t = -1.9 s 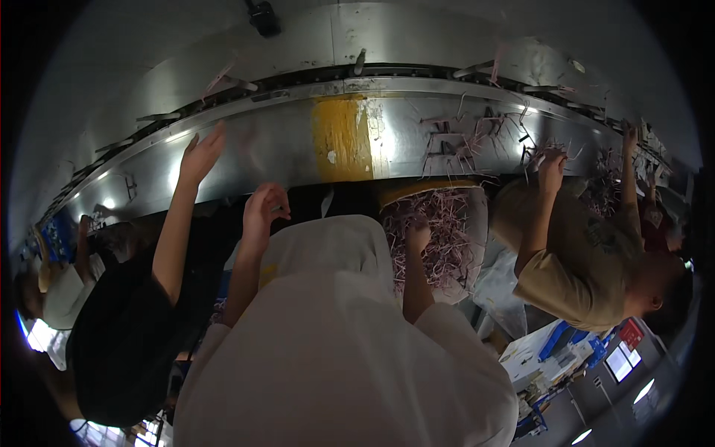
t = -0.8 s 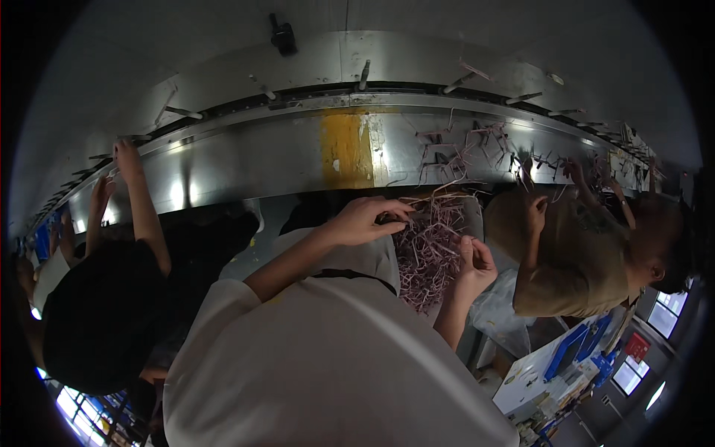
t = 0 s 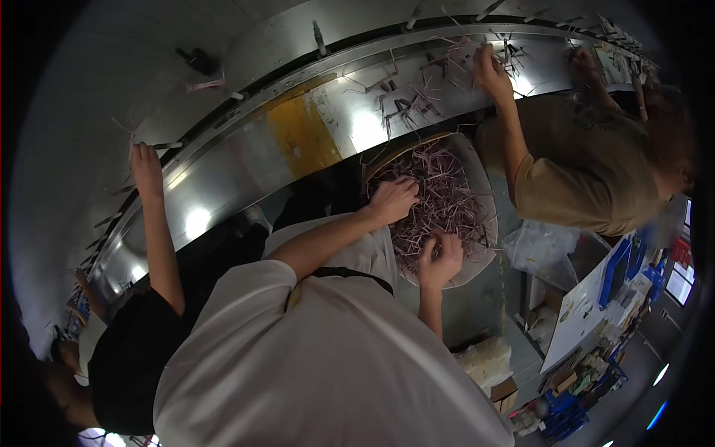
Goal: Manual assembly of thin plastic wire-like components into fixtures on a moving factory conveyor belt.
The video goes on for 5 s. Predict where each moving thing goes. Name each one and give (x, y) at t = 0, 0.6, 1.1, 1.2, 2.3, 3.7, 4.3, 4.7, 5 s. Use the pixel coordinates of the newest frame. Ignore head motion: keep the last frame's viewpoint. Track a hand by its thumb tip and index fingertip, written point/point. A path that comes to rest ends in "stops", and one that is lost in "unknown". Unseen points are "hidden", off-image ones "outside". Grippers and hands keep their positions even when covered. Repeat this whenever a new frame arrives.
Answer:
pink plastic forked part: hidden (413, 201) (406, 190) (401, 169) (281, 167) (288, 28) (300, 27) (369, 13) (439, 5)
left hand: (418, 200)/(414, 195) (419, 202)/(410, 196) (416, 191)/(408, 187) (400, 181)/(395, 179) (283, 174)/(297, 173) (224, 192)/(239, 187) (228, 181)/(243, 178) (227, 188)/(242, 186) (224, 188)/(239, 185)
right hand: (446, 237)/(450, 231) (437, 220)/(432, 215) (432, 224)/(430, 222) (414, 220)/(413, 218) (435, 192)/(448, 190) (291, 40)/(293, 33) (300, 34)/(301, 28) (370, 13)/(374, 9) (434, 2)/(439, 4)

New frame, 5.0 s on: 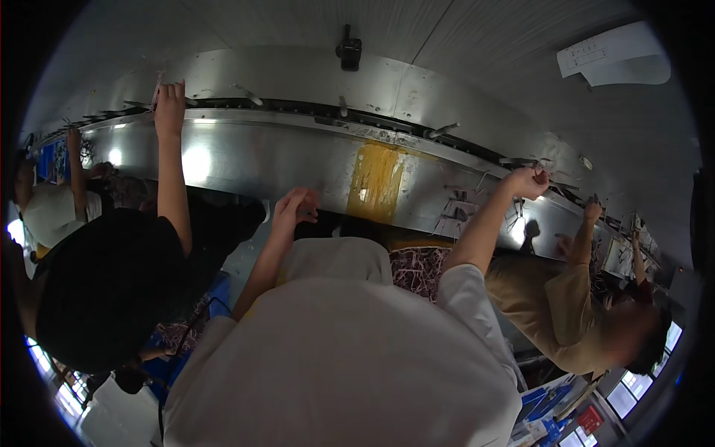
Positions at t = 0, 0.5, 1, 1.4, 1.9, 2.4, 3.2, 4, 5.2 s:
pink plastic forked part: (541, 171) (580, 184) (446, 120) (419, 100) (493, 142) hidden hidden hidden hidden
left hand: (301, 191)/(312, 196) (287, 206)/(299, 212) (316, 191)/(329, 197) (299, 190)/(312, 196) (305, 187)/(316, 192) (314, 202)/(319, 211) outside/(308, 431) (372, 286)/(370, 287) (339, 275)/(337, 269)
right hand: (539, 167)/(541, 170) (581, 185)/(581, 187) (426, 132)/(437, 123) (411, 109)/(416, 104) (488, 139)/(495, 141) (444, 264)/(448, 258) (393, 276)/(395, 270) (421, 264)/(424, 266) (384, 296)/(386, 291)

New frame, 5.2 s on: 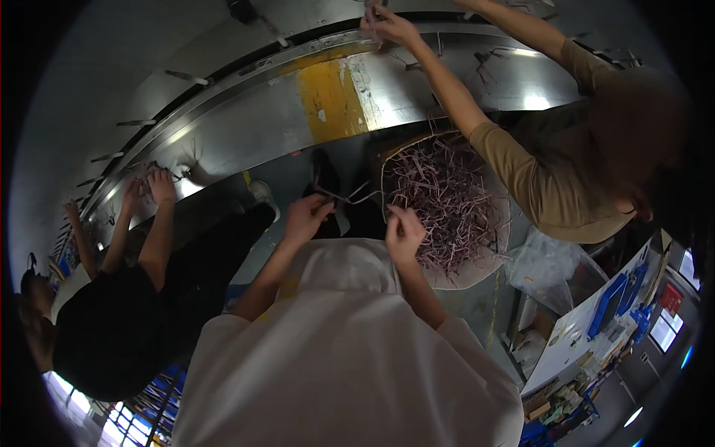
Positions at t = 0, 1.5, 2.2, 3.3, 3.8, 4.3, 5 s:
pink plastic forked part: (338, 198) (399, 162) (406, 185) (318, 157) (335, 153) (274, 120) (251, 117)
pink plastic forked part: hidden hidden (483, 227) (341, 145) (430, 207) (284, 47) (280, 16)
left hand: (334, 207)/(331, 202) (401, 181)/(404, 174) (422, 200)/(423, 200) (324, 168)/(326, 159) (330, 165)/(326, 160) (270, 130)/(266, 125) (273, 35)/(267, 32)
right hand: (395, 210)/(393, 202) (418, 197)/(423, 189) (474, 221)/(474, 213) (340, 162)/(340, 151) (420, 236)/(423, 220) (282, 64)/(282, 53) (278, 23)/(280, 14)

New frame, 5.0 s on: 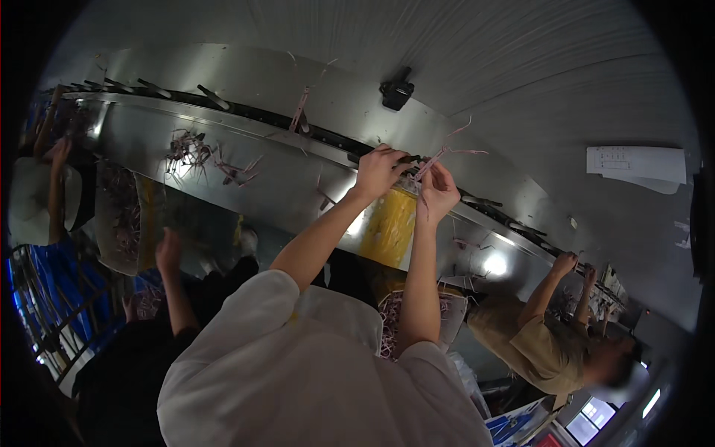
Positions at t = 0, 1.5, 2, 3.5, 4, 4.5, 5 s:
pink plastic forked part: (326, 198) (326, 198) (326, 198) (321, 198) (365, 226) (398, 164) (426, 149)
pink plastic forked part: (431, 162) (457, 187) (477, 185) hidden hidden hidden hidden
left hand: (411, 167)/(407, 156) (390, 166)/(378, 148) (455, 190)/(460, 182) (322, 206)/(314, 201) (356, 236)/(358, 226) (314, 134)/(300, 122) (400, 162)/(399, 153)
right hand: (426, 167)/(432, 159) (451, 199)/(459, 191) (471, 188)/(477, 183) (390, 260)/(393, 253) (363, 233)/(366, 225) (393, 167)/(397, 159) (421, 157)/(428, 151)

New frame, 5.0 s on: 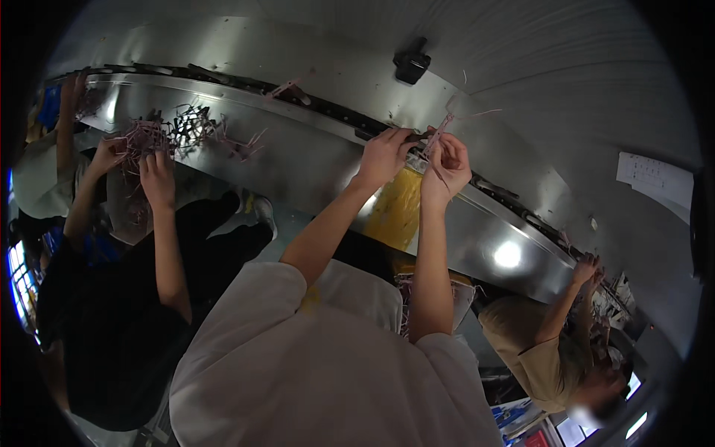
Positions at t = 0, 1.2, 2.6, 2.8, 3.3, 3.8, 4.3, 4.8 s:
pink plastic forked part: hidden hidden (407, 300) (406, 296) (420, 309) (425, 288) (395, 227) (389, 126)
left hand: (410, 143)/(410, 133) (353, 226)/(355, 222) (403, 304)/(407, 297) (402, 300)/(402, 293) (407, 306)/(411, 305) (408, 294)/(413, 281) (379, 240)/(388, 236) (299, 181)/(314, 185)
right hand: (432, 141)/(441, 134) (396, 289)/(400, 290) (420, 317)/(424, 319) (416, 328)/(415, 327) (418, 322)/(423, 317) (430, 293)/(437, 289) (382, 241)/(393, 233) (379, 131)/(389, 124)

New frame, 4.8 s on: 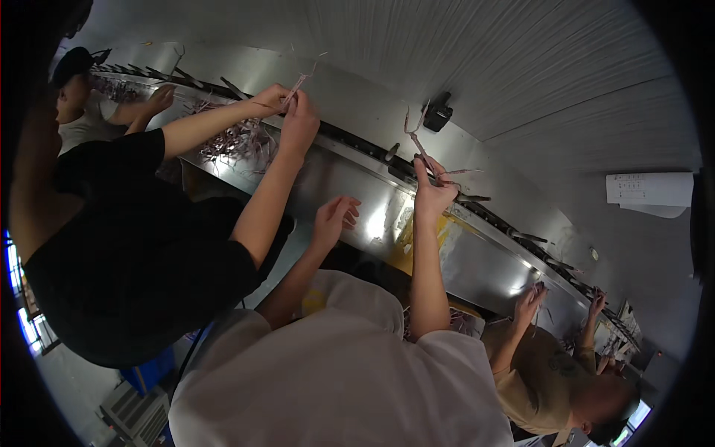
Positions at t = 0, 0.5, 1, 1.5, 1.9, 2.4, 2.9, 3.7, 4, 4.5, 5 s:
pink plastic forked part: (426, 158) (483, 188) (435, 166) (474, 185) (513, 218) hidden hidden hidden hidden hidden hidden
left hand: (347, 198)/(358, 204) (352, 205)/(360, 214) (381, 154)/(369, 135) (452, 185)/(455, 174) (494, 219)/(499, 203) (407, 268)/(411, 263) (411, 291)/(413, 289) (380, 287)/(381, 286) (364, 279)/(365, 276) (361, 286)/(362, 286) (370, 288)/(371, 287)
right hand: (418, 161)/(425, 157) (477, 188)/(484, 187) (429, 171)/(441, 167) (466, 186)/(474, 185) (507, 216)/(512, 218) (463, 320)/(465, 321) (431, 331)/(436, 327) (402, 321)/(409, 329) (409, 332)/(417, 335) (417, 350)/(418, 353) (430, 365)/(434, 364)

